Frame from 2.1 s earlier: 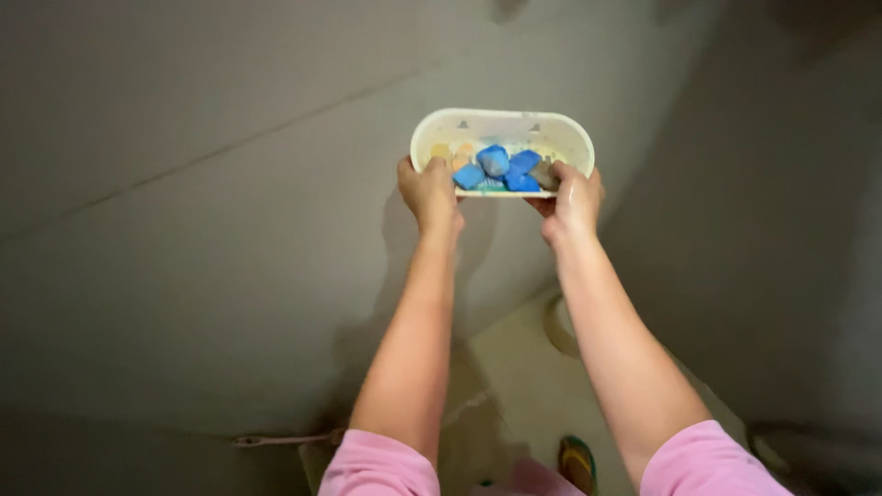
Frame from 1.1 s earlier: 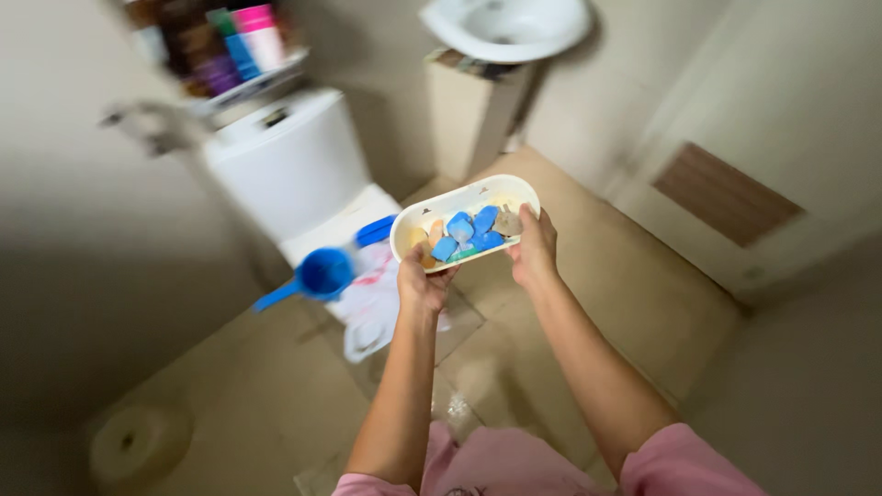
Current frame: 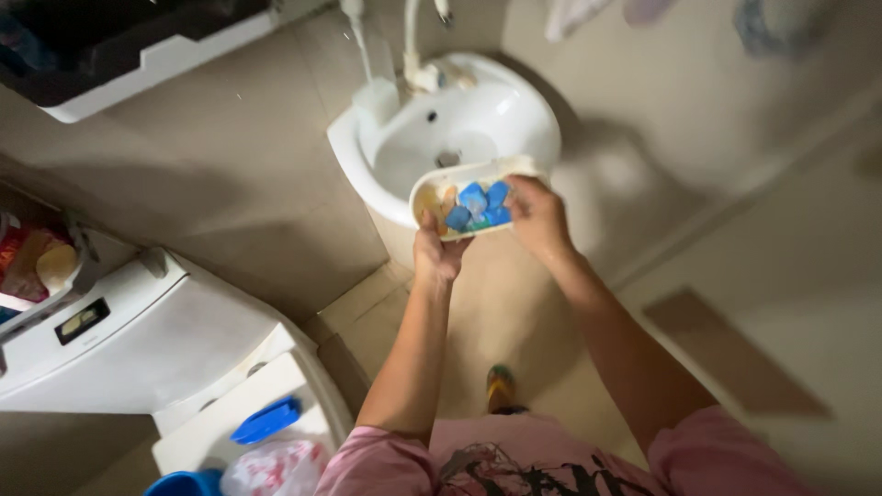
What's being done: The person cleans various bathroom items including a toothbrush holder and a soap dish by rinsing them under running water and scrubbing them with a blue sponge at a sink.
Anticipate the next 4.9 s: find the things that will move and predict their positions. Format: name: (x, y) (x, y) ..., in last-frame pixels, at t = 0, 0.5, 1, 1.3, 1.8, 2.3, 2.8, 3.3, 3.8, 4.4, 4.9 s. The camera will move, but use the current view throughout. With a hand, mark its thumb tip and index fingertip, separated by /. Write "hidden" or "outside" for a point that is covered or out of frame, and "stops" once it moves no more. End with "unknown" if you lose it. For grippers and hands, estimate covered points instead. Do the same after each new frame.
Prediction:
cream slotted soap dish: (475, 200) (463, 148) (469, 136) (473, 126) (458, 137) (454, 140) (457, 139) (452, 133) (463, 130) (464, 124) (469, 123)
blue soap piece: (498, 194) (443, 146) (442, 128) (452, 113) (481, 56) (489, 57) stops
grey-brown soap piece: outside outside outside outside outside (481, 114) (519, 57) (527, 63) stops
bunch of blue soap slivers: (480, 207) (480, 207) (480, 207) (480, 207) (480, 207) (480, 207) (480, 207) (453, 166) (456, 153) (457, 147) (454, 140)
left hand: (426, 211)/(445, 201) (419, 172)/(430, 164) (429, 155)/(440, 150) (437, 150)/(446, 144) (431, 163)/(437, 159) (427, 163)/(432, 160) (425, 161)/(432, 160) (422, 158)/(428, 155) (430, 155)/(436, 153) (433, 147)/(431, 146) (437, 145)/(436, 144)
right hand: (510, 200)/(511, 178) (445, 158)/(436, 140) (447, 139)/(432, 120) (449, 124)/(439, 114) (479, 58)/(476, 49) (477, 126)/(465, 117) (511, 66)/(510, 55) (486, 133)/(475, 116) (468, 113)/(463, 102) (480, 119)/(458, 115) (468, 127)/(456, 122)

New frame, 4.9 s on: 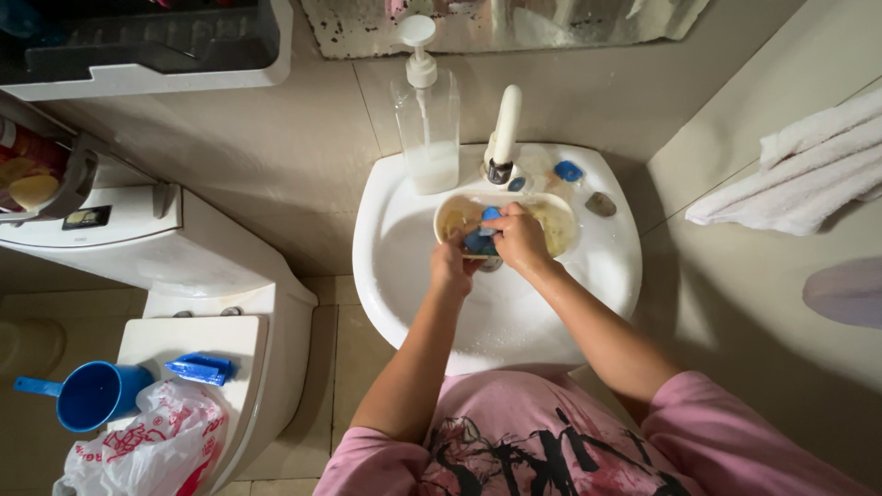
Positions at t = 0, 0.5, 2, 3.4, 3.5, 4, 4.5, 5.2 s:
bunch of blue soap slivers: (489, 225) (530, 193) (557, 166) stops
peach soap slivers: (462, 223) (462, 223) (462, 223) hidden hidden (469, 220) (524, 213) (553, 191)
teal and orange sachet wrappers: hidden (493, 240) (493, 240) (493, 240) (493, 240) (493, 240) (493, 240) (475, 234)
left hand: (456, 231)/(461, 225) (453, 233)/(463, 230) (437, 230)/(452, 228) (438, 228)/(467, 227) (439, 228)/(469, 229) (445, 225)/(481, 231) (444, 230)/(467, 227) (443, 225)/(456, 221)
right hand: (495, 234)/(485, 223) (533, 192)/(529, 182) (473, 250)/(467, 231) (462, 240)/(445, 237) (457, 238)/(446, 235) (481, 222)/(467, 220) (518, 189)/(517, 194) (474, 237)/(481, 232)

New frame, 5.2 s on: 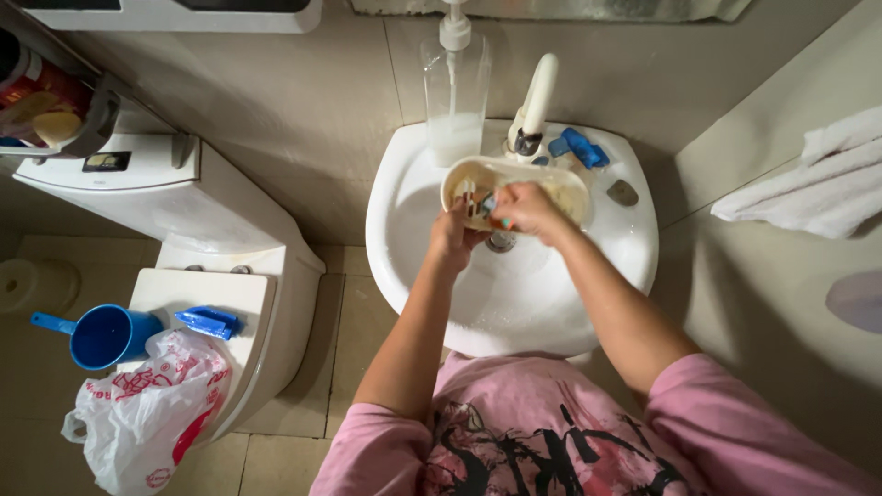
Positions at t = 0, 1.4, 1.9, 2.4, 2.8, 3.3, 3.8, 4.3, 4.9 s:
cream slotted soap dish: (514, 194) (519, 206) (496, 221) (498, 235) stops
teal and orange sachet wrappers: (493, 209) (488, 192) (499, 230) (484, 224) (503, 226) (513, 249) (508, 245) (504, 229) (484, 234)
left hand: (461, 198)/(475, 195) (491, 228)/(491, 211) (475, 240)/(475, 229) (463, 206)/(483, 213) (474, 218)/(480, 224) (501, 255)/(501, 229) (505, 256)/(504, 233) (485, 218)/(497, 227) (471, 208)/(499, 213)
right hand: (492, 213)/(499, 208) (483, 202)/(492, 204) (492, 231)/(498, 231) (497, 229)/(488, 230) (506, 234)/(506, 228) (508, 258)/(526, 240) (501, 253)/(512, 226) (505, 228)/(506, 222) (495, 215)/(490, 198)

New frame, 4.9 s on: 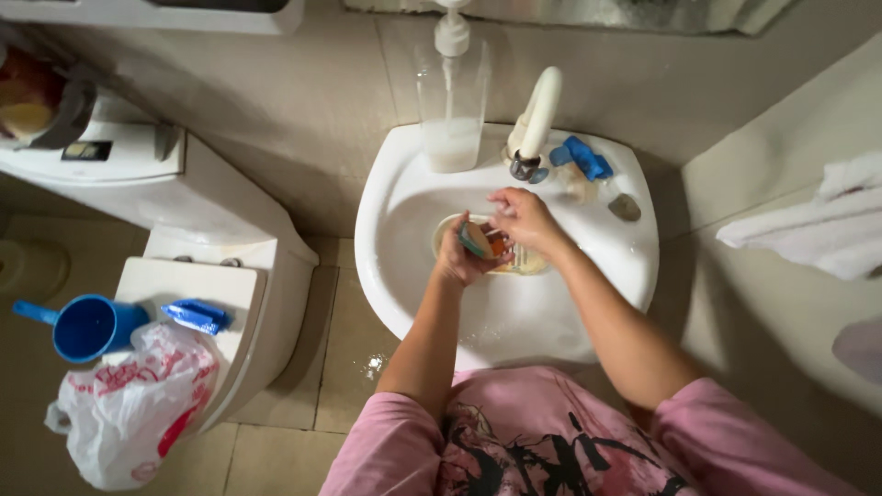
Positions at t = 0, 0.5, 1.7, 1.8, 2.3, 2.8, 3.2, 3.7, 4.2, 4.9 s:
teal and orange sachet wrappers: (478, 241) (366, 246) (151, 428) (137, 440) (91, 454) hidden hidden hidden hidden hidden
white plastic bag with red print: (134, 402) (134, 402) (125, 402) (127, 401) (126, 411) (125, 395) (123, 396) (90, 364) (71, 396) (71, 396)
faucet knob with blue cap: (536, 174) (536, 174) hidden hidden hidden hidden hidden hidden hidden (502, 180)
left hand: (466, 215)/(494, 221) (340, 223)/(360, 226) (102, 421)/(119, 420) (116, 417)/(130, 416) (76, 428)/(93, 424) (120, 372)/(131, 374) (99, 345)/(128, 343) (111, 339)/(112, 336) (159, 270)/(145, 254) (425, 252)/(417, 244)
right hand: (490, 225)/(485, 206) (386, 198)/(379, 196) (86, 385)/(98, 388) (94, 388)/(111, 388) (152, 371)/(145, 368) (154, 323)/(149, 315) (132, 303)/(128, 286) (148, 330)/(156, 295) (282, 241)/(285, 220) (509, 157)/(495, 172)

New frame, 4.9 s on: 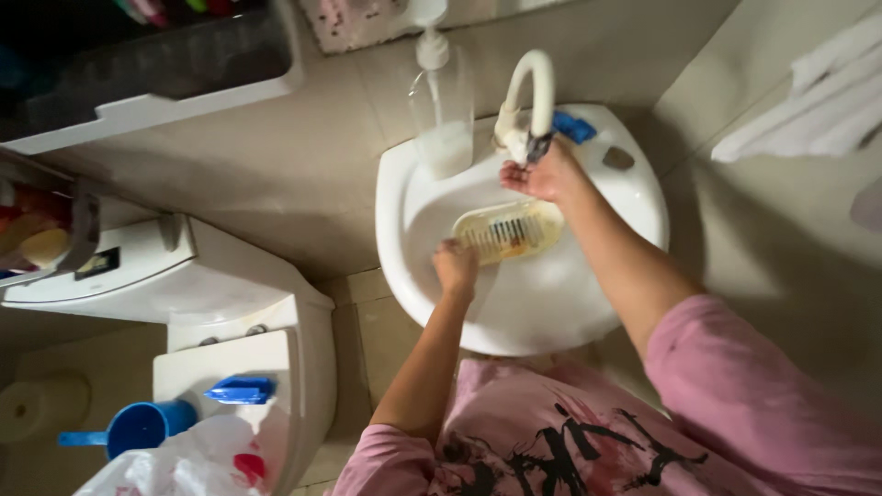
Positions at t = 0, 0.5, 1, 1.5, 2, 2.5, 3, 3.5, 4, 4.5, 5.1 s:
cream slotted soap dish: (507, 231) (507, 231) (505, 226) (503, 220) (495, 214) (521, 209) (537, 216) (524, 228) (524, 234) (526, 229) (541, 222)
left hand: (470, 246)/(459, 242) (486, 224)/(473, 232) (500, 201)/(515, 203) (482, 208)/(484, 218) (459, 246)/(456, 237) (474, 226)/(461, 235) (522, 233)/(511, 217) (512, 218)/(497, 225) (509, 220)/(494, 224) (517, 220)/(514, 220) (492, 233)/(490, 212)
right hand: (528, 136)/(516, 154) (518, 197)/(549, 165) (516, 212)/(511, 219) (494, 236)/(483, 237) (492, 231)/(478, 216) (574, 189)/(560, 172) (587, 220)/(577, 192) (570, 229)/(558, 198) (568, 238)/(559, 204) (574, 233)/(563, 199) (584, 215)/(579, 201)

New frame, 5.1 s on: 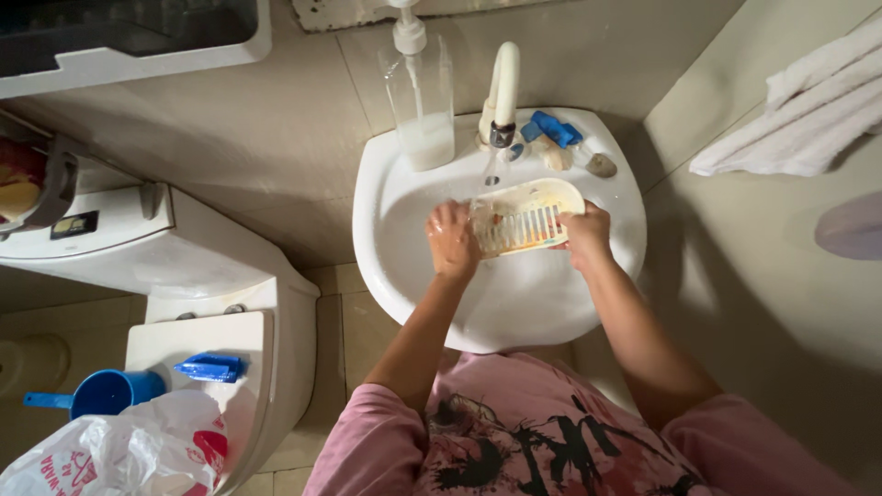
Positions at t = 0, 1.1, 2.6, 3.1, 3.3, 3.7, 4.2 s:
cream slotted soap dish: (517, 219) (501, 222) (484, 224) (495, 237) (504, 238) (480, 235) (486, 223)
left hand: (466, 226)/(466, 205) (459, 209)/(464, 210) (470, 191)/(441, 187) (455, 189)/(456, 200) (457, 195)/(466, 204) (424, 197)/(437, 202) (412, 193)/(421, 194)
right hand: (560, 214)/(557, 200) (481, 208)/(463, 213) (488, 200)/(479, 193) (499, 197)/(511, 213) (478, 198)/(480, 188) (472, 206)/(476, 200) (538, 198)/(523, 201)

